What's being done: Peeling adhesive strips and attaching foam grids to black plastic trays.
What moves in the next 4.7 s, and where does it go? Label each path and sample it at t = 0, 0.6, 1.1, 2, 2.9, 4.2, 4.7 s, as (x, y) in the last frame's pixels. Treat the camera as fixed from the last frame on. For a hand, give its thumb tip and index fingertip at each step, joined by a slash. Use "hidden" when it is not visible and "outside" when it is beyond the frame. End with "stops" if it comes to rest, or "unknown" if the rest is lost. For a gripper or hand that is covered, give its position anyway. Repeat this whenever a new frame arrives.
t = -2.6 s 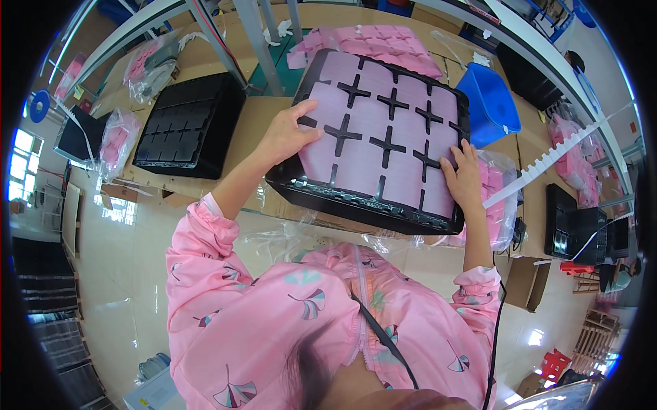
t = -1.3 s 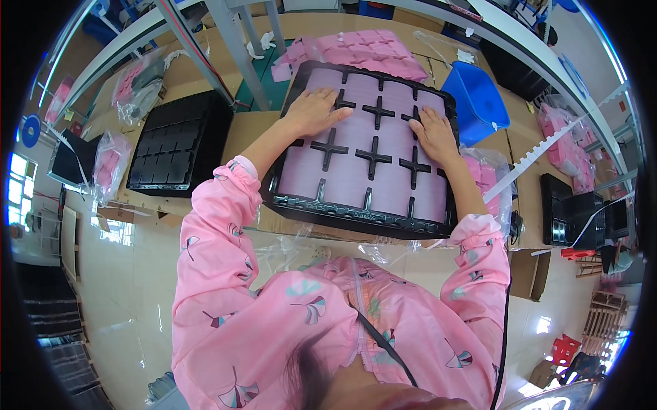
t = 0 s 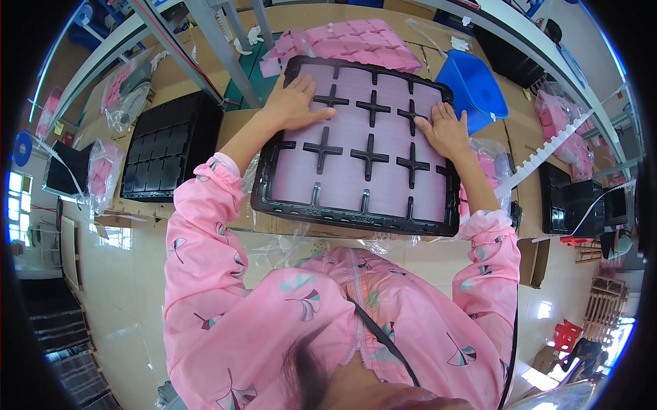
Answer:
left hand: (332, 115)/(309, 82) (345, 102)/(326, 70) (327, 87)/(312, 62) (308, 232)/(301, 184) (309, 234)/(298, 185) (284, 229)/(270, 185) (259, 196)/(249, 173)
right hand: (417, 121)/(438, 107) (401, 103)/(418, 88) (422, 102)/(438, 99) (415, 239)/(427, 211) (419, 227)/(426, 203) (440, 225)/(439, 210) (464, 209)/(460, 196)

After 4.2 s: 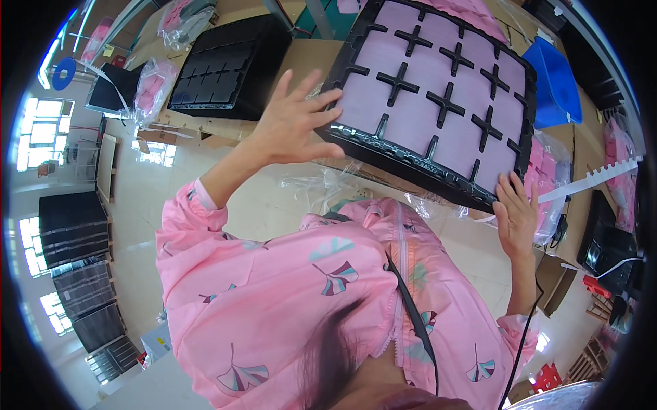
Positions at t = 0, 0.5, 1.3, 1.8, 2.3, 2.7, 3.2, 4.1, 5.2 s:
black plastic tray: (438, 92) (439, 92) (439, 89) (436, 85) (227, 18) (205, 67) (217, 67) stops
left hand: (338, 156)/(333, 108) (320, 114)/(312, 91) (338, 121)/(315, 91) (381, 153)/(380, 114) (210, 81)/(207, 77) (191, 93)/(198, 88) (204, 92)/(207, 104) (248, 94)/(246, 85) (248, 88)/(240, 79)
right hand: (498, 202)/(500, 186) (523, 195)/(522, 181) (516, 181)/(525, 160) (540, 181)/(550, 157) (501, 155)/(500, 129) (480, 162)/(475, 147) (473, 171)/(472, 157) (467, 176)/(467, 159) (563, 203)/(587, 200)

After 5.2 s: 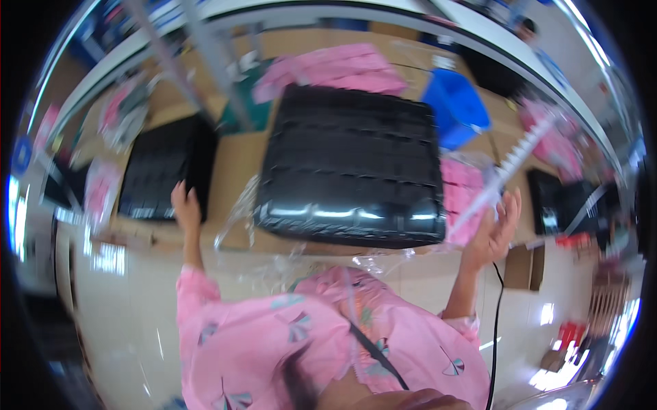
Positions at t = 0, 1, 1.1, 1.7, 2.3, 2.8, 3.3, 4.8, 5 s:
long white adhesive tab strip: (513, 164) (514, 147) (509, 147) (435, 160) (445, 165) (431, 162) (429, 172) (442, 167) (438, 165)
small white adhesive tab: hidden hidden hidden hidden (432, 189) (444, 196) (422, 217) hidden hidden
left hand: (191, 189)/(183, 181) (492, 187)/(488, 161) (490, 186)/(485, 162) (432, 179)/(422, 177) (443, 175)/(432, 183) (433, 167)/(426, 177) (422, 184)/(417, 186) (435, 180)/(424, 180) (432, 178)/(421, 180)
right hand: (488, 208)/(509, 194) (429, 222)/(434, 229) (426, 224)/(431, 231) (388, 243)/(393, 236) (431, 192)/(440, 186) (441, 199)/(447, 195) (428, 211)/(427, 211) (418, 201)/(426, 195) (416, 201)/(422, 199)

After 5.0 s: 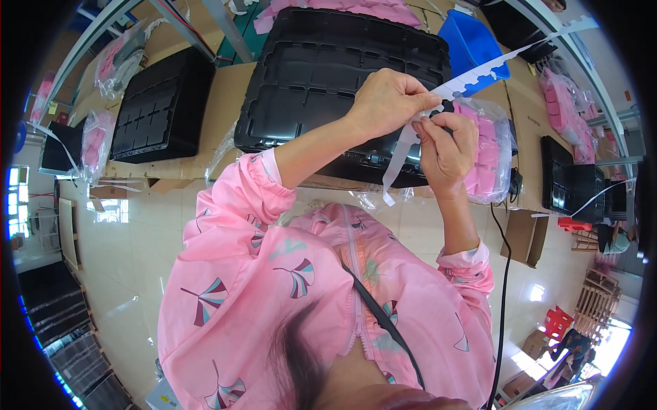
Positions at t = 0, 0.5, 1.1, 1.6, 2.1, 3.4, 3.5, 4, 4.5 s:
long white adhesive tab strip: (447, 90) (435, 81) (472, 150) (463, 141) (455, 97) (470, 107) (477, 123) (479, 138) (478, 131)
small white adhesive tab: (418, 119) (414, 128) (281, 120) (277, 125) stops
small white adhesive tab: hidden hidden hidden hidden hidden (463, 73) (453, 61) (434, 50) (429, 49)
left hand: (439, 103)/(425, 106) (428, 93)/(421, 98) (452, 165)/(447, 163) (444, 159)/(439, 155) (442, 108)/(438, 112) (448, 122)/(444, 126) (455, 138)/(451, 141) (452, 154)/(446, 159) (451, 148)/(447, 154)
right hand: (419, 127)/(426, 123) (418, 135)/(426, 133) (284, 114)/(290, 112) (280, 119)/(283, 114) (428, 98)/(433, 85) (472, 80)/(470, 75) (459, 63)/(458, 61) (436, 50)/(436, 50) (431, 49)/(432, 48)

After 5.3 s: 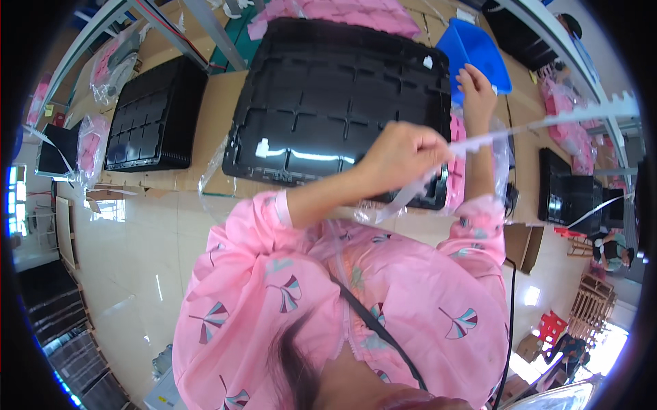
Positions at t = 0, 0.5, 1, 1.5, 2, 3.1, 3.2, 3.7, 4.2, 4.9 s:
long white adhesive tab strip: (472, 145) (488, 156) (470, 147) (485, 270) stops
small white adhesive tab: hidden (435, 182) (434, 188) (341, 50) (294, 35) stops
left hand: (446, 156)/(443, 160) (464, 145)/(455, 142) (454, 141)/(446, 144) (384, 184)/(386, 167) (257, 141)/(244, 126) (250, 137)/(251, 127) (258, 137)/(261, 130) (267, 136)/(267, 134) (266, 139)/(264, 138) (263, 149)/(259, 146)
right hand: (461, 73)/(463, 66) (428, 185)/(442, 175) (434, 188)/(443, 187) (351, 47)/(350, 46) (298, 32)/(302, 32) (331, 39)/(327, 24) (355, 67)/(350, 51) (415, 140)/(413, 127) (414, 147)/(413, 137) unknown

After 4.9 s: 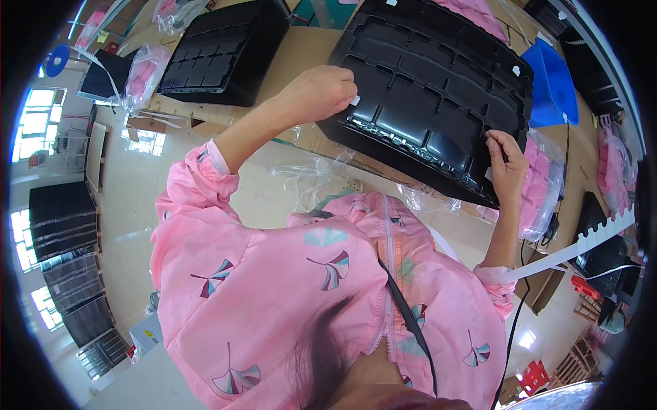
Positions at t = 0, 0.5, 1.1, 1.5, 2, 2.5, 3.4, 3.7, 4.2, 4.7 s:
small white adhesive tab: (355, 100) (355, 100) (355, 100) (355, 100) (355, 101) (352, 103) (440, 148) (440, 147) (440, 146) (439, 137)
left hand: (350, 100)/(346, 95) (347, 99)/(341, 97) (345, 97)/(348, 92) (350, 96)/(352, 91) (348, 97)/(347, 95) (340, 103)/(339, 99) (439, 139)/(437, 137) (438, 140)/(436, 135) (439, 137)/(436, 134) (435, 129)/(433, 121)

